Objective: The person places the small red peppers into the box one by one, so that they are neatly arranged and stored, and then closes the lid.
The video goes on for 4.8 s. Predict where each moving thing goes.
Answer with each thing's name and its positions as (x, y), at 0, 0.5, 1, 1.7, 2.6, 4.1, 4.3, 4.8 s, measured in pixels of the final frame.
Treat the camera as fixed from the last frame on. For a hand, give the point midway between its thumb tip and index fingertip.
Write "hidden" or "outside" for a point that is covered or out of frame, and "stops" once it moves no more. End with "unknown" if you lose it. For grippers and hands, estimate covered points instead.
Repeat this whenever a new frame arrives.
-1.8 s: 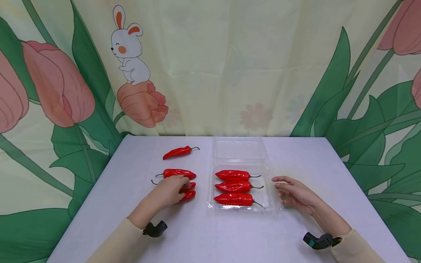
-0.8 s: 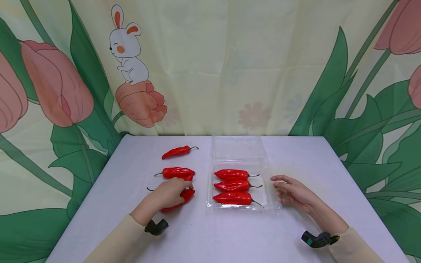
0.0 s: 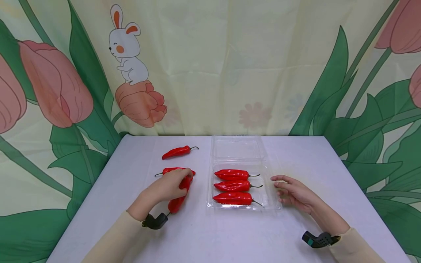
red pepper: (179, 199) (183, 197) (193, 203) (206, 208) (231, 191) (235, 197) stops
left hand: (191, 188) (191, 189) (191, 195) (203, 201) (224, 187) (231, 196) stops

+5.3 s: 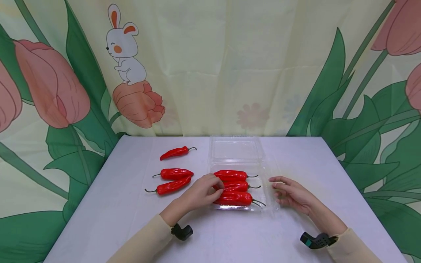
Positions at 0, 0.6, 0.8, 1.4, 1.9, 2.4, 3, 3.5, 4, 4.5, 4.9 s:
red pepper: (172, 186) (172, 186) (172, 186) (172, 186) (175, 184) (178, 184) (176, 193) (179, 195) (185, 195) (183, 192) (185, 191)
left hand: (226, 194) (217, 188) (213, 187) (199, 185) (186, 183) (181, 186) (182, 186) (183, 184) (182, 186) stops

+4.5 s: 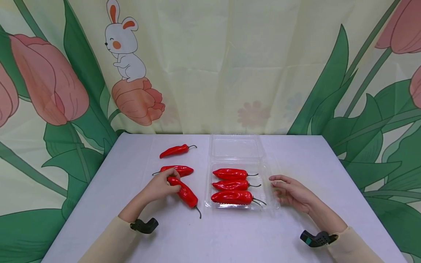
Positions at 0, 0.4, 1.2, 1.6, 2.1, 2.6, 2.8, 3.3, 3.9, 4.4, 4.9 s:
red pepper: (184, 191) (185, 190) (180, 185) (180, 183) (182, 176) (191, 179) (191, 177) (200, 177) (211, 177) (223, 180) (229, 183)
left hand: (181, 185) (181, 186) (175, 186) (174, 184) (176, 179) (184, 179) (184, 178) (195, 177) (206, 177) (216, 178) (223, 181)

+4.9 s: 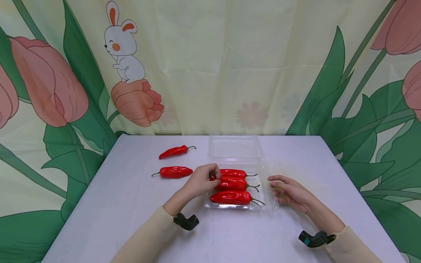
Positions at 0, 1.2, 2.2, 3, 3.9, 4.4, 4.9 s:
left hand: (222, 182) (225, 187) (220, 181) (209, 171) (198, 162) (192, 158) (188, 154)

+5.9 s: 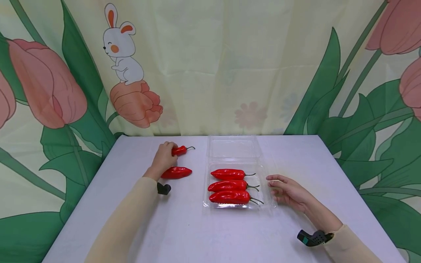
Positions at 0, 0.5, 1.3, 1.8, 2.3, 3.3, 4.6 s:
red pepper: (173, 151) (173, 151) (172, 151) (171, 152) (173, 152) (179, 150) (191, 152)
left hand: (179, 154) (177, 153) (174, 151) (174, 152) (176, 152) (182, 152) (194, 154)

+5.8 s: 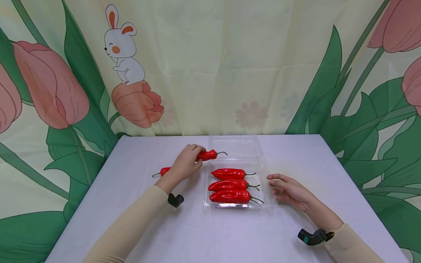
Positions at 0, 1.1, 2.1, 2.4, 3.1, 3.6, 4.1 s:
red pepper: (203, 156) (214, 161) (224, 163) (227, 167) (229, 172) stops
left hand: (206, 158) (217, 163) (226, 166) (229, 169) (232, 173) stops

